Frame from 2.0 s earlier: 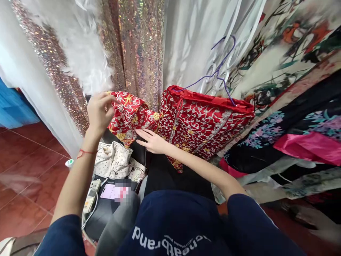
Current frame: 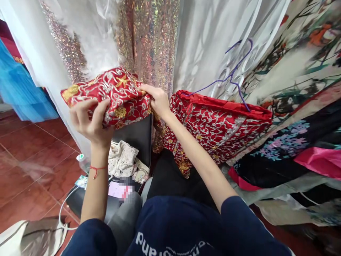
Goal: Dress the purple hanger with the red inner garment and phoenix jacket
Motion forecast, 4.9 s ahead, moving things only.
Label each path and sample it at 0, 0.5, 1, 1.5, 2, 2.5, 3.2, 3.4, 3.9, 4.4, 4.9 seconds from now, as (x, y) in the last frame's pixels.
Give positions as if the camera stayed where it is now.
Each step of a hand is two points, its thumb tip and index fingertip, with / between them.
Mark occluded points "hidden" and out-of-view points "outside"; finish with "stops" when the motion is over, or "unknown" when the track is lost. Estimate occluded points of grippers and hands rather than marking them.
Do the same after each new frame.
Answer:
red and gold phoenix jacket: (113, 98) (128, 116) stops
red embroidered inner skirt: (216, 129) (216, 129) (207, 130) (216, 130) (214, 130) (215, 133) (216, 133) (216, 131) (217, 132) (216, 131) (223, 131)
left hand: (111, 117)/(109, 104) (139, 138)/(132, 134) (190, 95)/(188, 93) (196, 105)/(188, 106) (195, 105)/(188, 107) (201, 113)/(189, 107) (200, 114)/(189, 108) (197, 113)/(189, 108) (194, 114)/(190, 108) (197, 114)/(189, 108) (188, 114)/(190, 107)
right hand: (152, 100)/(138, 91) (161, 114)/(148, 109) (195, 129)/(190, 129) (196, 123)/(197, 121) (220, 147)/(216, 146) (237, 145)/(236, 140) (207, 139)/(202, 140) (208, 130)/(203, 131) (208, 126)/(199, 135) (194, 139)/(195, 137) (198, 115)/(200, 119)

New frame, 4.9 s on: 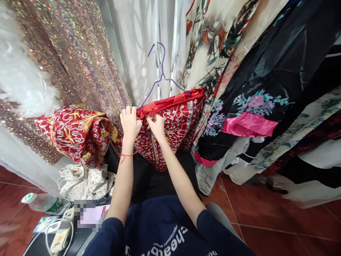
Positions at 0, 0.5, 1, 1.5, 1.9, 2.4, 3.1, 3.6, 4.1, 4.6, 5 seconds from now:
red embroidered inner skirt: (169, 126) (169, 126) (168, 127) (168, 126) (166, 126) (164, 128) (159, 131) (160, 131) (159, 132) (160, 132) (161, 137)
left hand: (137, 118)/(138, 112) (153, 117)/(138, 112) (149, 109)/(145, 114) (153, 112)/(145, 118) (151, 109)/(138, 117) (142, 112)/(136, 119) (134, 108)/(124, 103) (122, 97)/(124, 102) (116, 102)/(123, 106) (117, 107)/(128, 108) (125, 112)/(131, 114)

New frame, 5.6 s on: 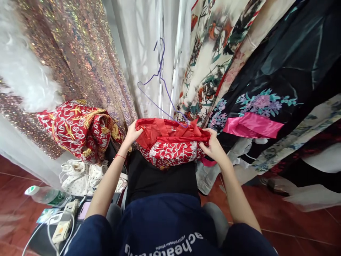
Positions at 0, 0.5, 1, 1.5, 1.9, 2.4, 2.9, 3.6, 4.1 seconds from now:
red embroidered inner skirt: (170, 144) (170, 146) (169, 151) (171, 154) (167, 153) (166, 154) (151, 169) (162, 138) (161, 132)
left hand: (144, 128)/(142, 124) (140, 131)/(140, 131) (162, 149)/(154, 133) (157, 131)/(158, 133) (149, 123)/(146, 128) (144, 120)/(143, 124) (168, 138)/(164, 142) (140, 127)/(140, 123) (144, 104)/(149, 101)
right hand: (201, 143)/(202, 132) (206, 142)/(202, 141) (203, 144)/(198, 143) (200, 142)/(204, 141) (204, 139)/(205, 136) (198, 158)/(185, 152) (173, 149)/(170, 149) (179, 116)/(179, 117) (173, 110)/(176, 114)

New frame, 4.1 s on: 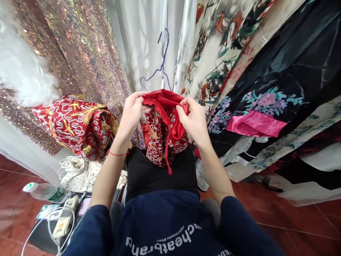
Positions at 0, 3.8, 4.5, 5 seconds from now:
red embroidered inner skirt: (164, 128) (139, 114) (157, 131) (161, 130)
right hand: (178, 106)/(181, 110) (154, 124)/(156, 117) (172, 137)/(165, 134) (185, 134)/(184, 135)

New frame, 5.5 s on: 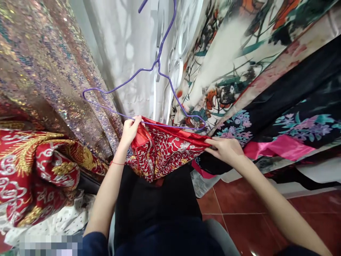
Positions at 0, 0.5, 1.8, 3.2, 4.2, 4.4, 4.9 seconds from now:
red embroidered inner skirt: (164, 149) (166, 150) (169, 146) (161, 153) (157, 143) (155, 146) (161, 144)
purple wire hanger: (158, 63) (158, 63) (157, 65) (157, 66) (166, 68) (168, 68) (168, 66)
left hand: (140, 116)/(143, 125) (143, 123)/(143, 134) (141, 129)/(142, 139) (134, 146)/(128, 145) (88, 100)/(84, 100) (89, 109)/(79, 102) (109, 101)/(105, 82)
right hand: (205, 146)/(205, 144) (206, 150)/(203, 150) (195, 112)/(186, 112) (173, 105)/(174, 108) (189, 101)/(190, 103) (189, 101)/(190, 105) (194, 104)/(192, 94)

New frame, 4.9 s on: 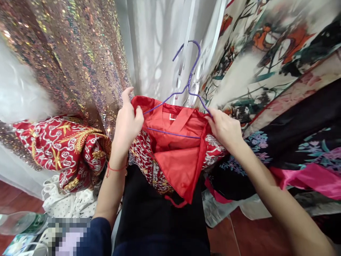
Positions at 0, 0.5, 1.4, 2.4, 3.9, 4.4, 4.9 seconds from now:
red embroidered inner skirt: (173, 149) (169, 147) (173, 146) (173, 143) (176, 143) stops
left hand: (139, 110)/(139, 97) (138, 121)/(139, 110) (132, 113)/(129, 107) (145, 120)/(146, 118) (155, 146)/(153, 149) (149, 141)/(149, 144) (155, 146)/(154, 148)
right hand: (208, 118)/(207, 110) (186, 159)/(170, 157) (163, 110)/(156, 108) (138, 112)/(146, 106) (150, 106)/(145, 105) stops

